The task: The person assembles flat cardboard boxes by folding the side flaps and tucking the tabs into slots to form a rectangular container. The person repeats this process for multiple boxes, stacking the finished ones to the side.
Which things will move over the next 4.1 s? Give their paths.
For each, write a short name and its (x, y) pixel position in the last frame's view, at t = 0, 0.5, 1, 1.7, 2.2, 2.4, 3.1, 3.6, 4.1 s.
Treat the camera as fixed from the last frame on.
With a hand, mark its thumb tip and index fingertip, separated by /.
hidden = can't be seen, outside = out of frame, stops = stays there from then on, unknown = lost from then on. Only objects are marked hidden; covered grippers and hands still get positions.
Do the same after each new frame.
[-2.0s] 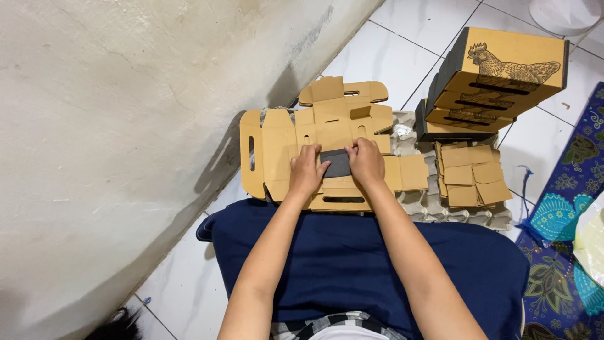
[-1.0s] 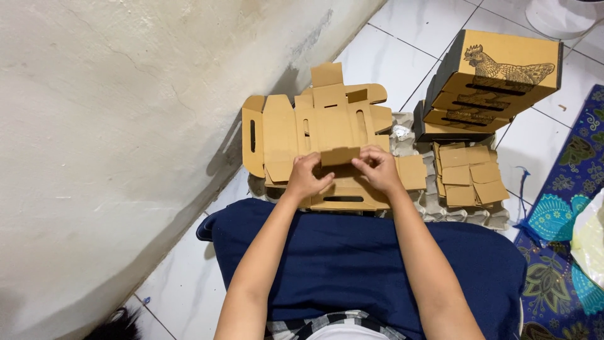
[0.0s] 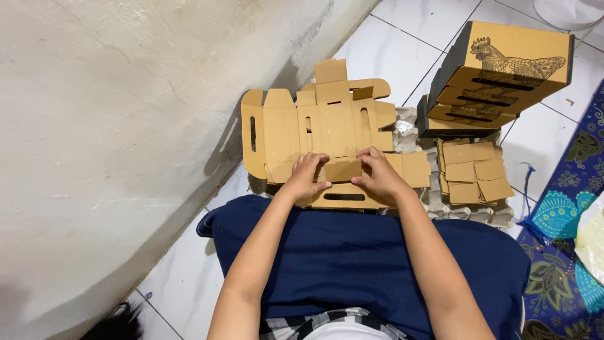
die-cut brown cardboard box blank: (311, 133) (318, 144) (318, 147) (318, 148) (318, 148) (319, 148) (322, 170) (320, 174) (321, 169)
left hand: (331, 187)/(329, 158) (343, 152)/(336, 133) (347, 163)/(338, 138) (350, 165)/(336, 134) (349, 164)/(335, 136) (351, 164)/(328, 130) (342, 118)/(342, 113) (341, 127)/(346, 122) (342, 133)/(341, 120)
right hand: (353, 184)/(355, 166) (365, 197)/(360, 193) (342, 117)/(361, 101) (349, 135)/(340, 115) (357, 137)/(351, 122) (345, 132)/(362, 119) (354, 114)/(356, 111) (353, 112)/(359, 118) (348, 128)/(345, 116)

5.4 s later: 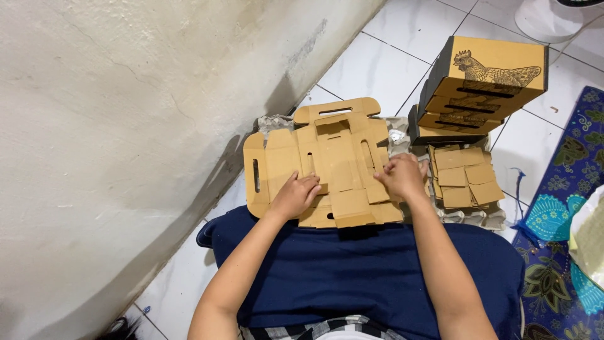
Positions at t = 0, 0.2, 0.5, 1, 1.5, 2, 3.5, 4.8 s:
die-cut brown cardboard box blank: (313, 170) (328, 162) (338, 162) (337, 163) (339, 163) (341, 167) (342, 167) (366, 163)
left hand: (321, 187)/(321, 187) (339, 186)/(337, 183) (341, 182)/(334, 177) (336, 187)/(334, 176) (325, 171)/(327, 157) (333, 181)/(320, 134) (332, 200)/(322, 160) (330, 177)/(322, 168)
right hand: (375, 177)/(384, 176) (397, 166)/(407, 166) (376, 179)/(386, 168) (337, 194)/(355, 178) (354, 176)/(354, 162) (336, 163)/(334, 138) (364, 150)/(381, 137) (330, 185)/(347, 170)

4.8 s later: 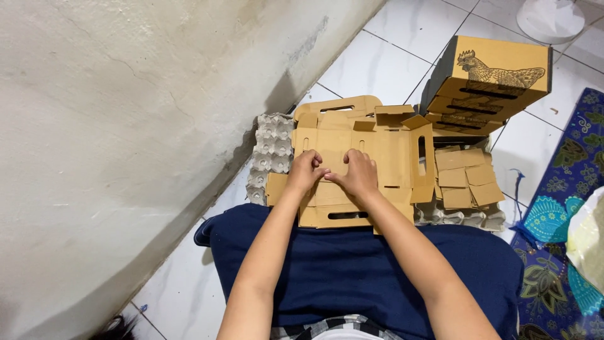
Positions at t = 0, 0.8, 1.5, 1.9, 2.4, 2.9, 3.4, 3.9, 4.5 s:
left hand: (327, 172)/(320, 163) (319, 180)/(321, 166) (318, 186)/(320, 166) (326, 180)/(321, 165) (320, 178)/(320, 164) (320, 178)/(320, 164) (321, 176)/(319, 164) (321, 173)/(319, 164) (323, 182)/(319, 166)
right hand: (327, 179)/(345, 165) (340, 184)/(348, 164) (334, 188)/(347, 163) (329, 183)/(345, 164) (340, 182)/(347, 163) (342, 180)/(347, 162) (333, 179)/(346, 163) (343, 181)/(348, 161) (335, 190)/(345, 166)

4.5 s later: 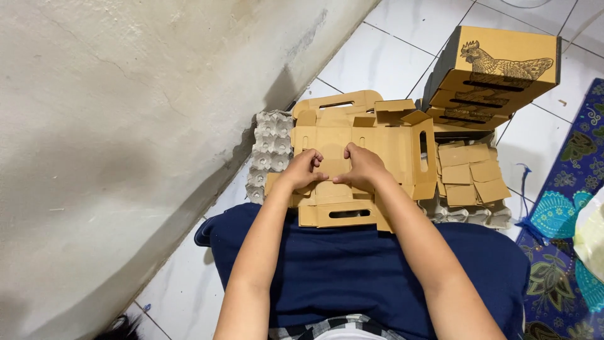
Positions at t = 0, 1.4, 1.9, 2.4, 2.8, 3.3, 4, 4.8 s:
left hand: (325, 178)/(320, 162) (330, 160)/(320, 141) (330, 161)/(314, 137) (330, 166)/(319, 140) (329, 165)/(319, 140) (324, 168)/(317, 144) (330, 167)/(322, 141) (320, 159)/(319, 144)
right hand: (336, 186)/(346, 161) (333, 161)/(337, 133) (323, 160)/(332, 128) (329, 164)/(332, 141) (343, 159)/(350, 142) (306, 169)/(311, 141) (323, 154)/(340, 140) (334, 161)/(344, 143)

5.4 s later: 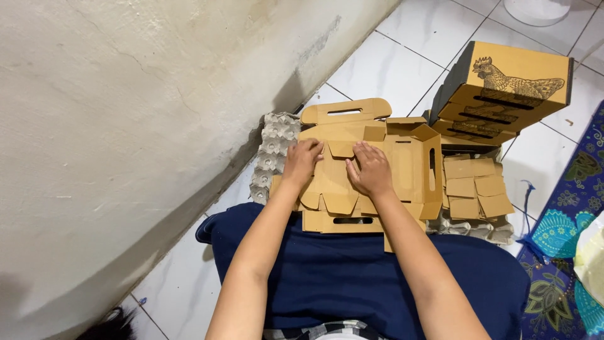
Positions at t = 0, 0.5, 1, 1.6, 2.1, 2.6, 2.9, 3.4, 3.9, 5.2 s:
die-cut brown cardboard box blank: (370, 168) (370, 167) (370, 165) (369, 167) (370, 169) (372, 168) (372, 167) (367, 171) (342, 154) (346, 149)
left hand: (324, 157)/(325, 147) (325, 156)/(325, 142) (323, 155)/(307, 152) (318, 186)/(309, 176) (316, 191)/(312, 174) (304, 167)/(313, 173) (359, 195)/(334, 163) (345, 196)/(348, 186) (318, 199)/(325, 175) (339, 177)/(342, 170)
right hand: (346, 162)/(352, 147) (347, 160)/(352, 146) (347, 159)/(352, 145) (346, 160)/(352, 146) (347, 158)/(354, 145) (347, 158)/(355, 145) (345, 161)/(376, 129) (417, 154)/(446, 134) (413, 144)/(427, 132) (375, 180)/(378, 181)

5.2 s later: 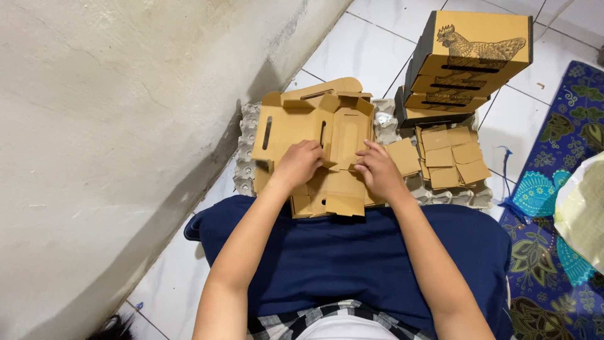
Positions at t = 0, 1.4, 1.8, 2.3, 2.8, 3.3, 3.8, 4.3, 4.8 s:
die-cut brown cardboard box blank: (323, 137) (316, 137) (318, 135) (325, 130) (319, 130) (326, 126) stops
left hand: (319, 165)/(321, 159) (301, 176)/(306, 170) (310, 162)/(310, 164) (341, 158)/(341, 157) (333, 158)/(334, 157) (346, 162)/(342, 155) (337, 157)/(343, 159) (336, 155)/(342, 159) (342, 155)/(344, 160)
right hand: (354, 165)/(357, 166) (359, 160)/(363, 160) (366, 157)/(367, 153) (364, 158)/(363, 155) (360, 156)/(361, 155) (358, 157)/(359, 156) (367, 217)/(359, 158) (354, 198)/(356, 154) (349, 160)/(359, 154)

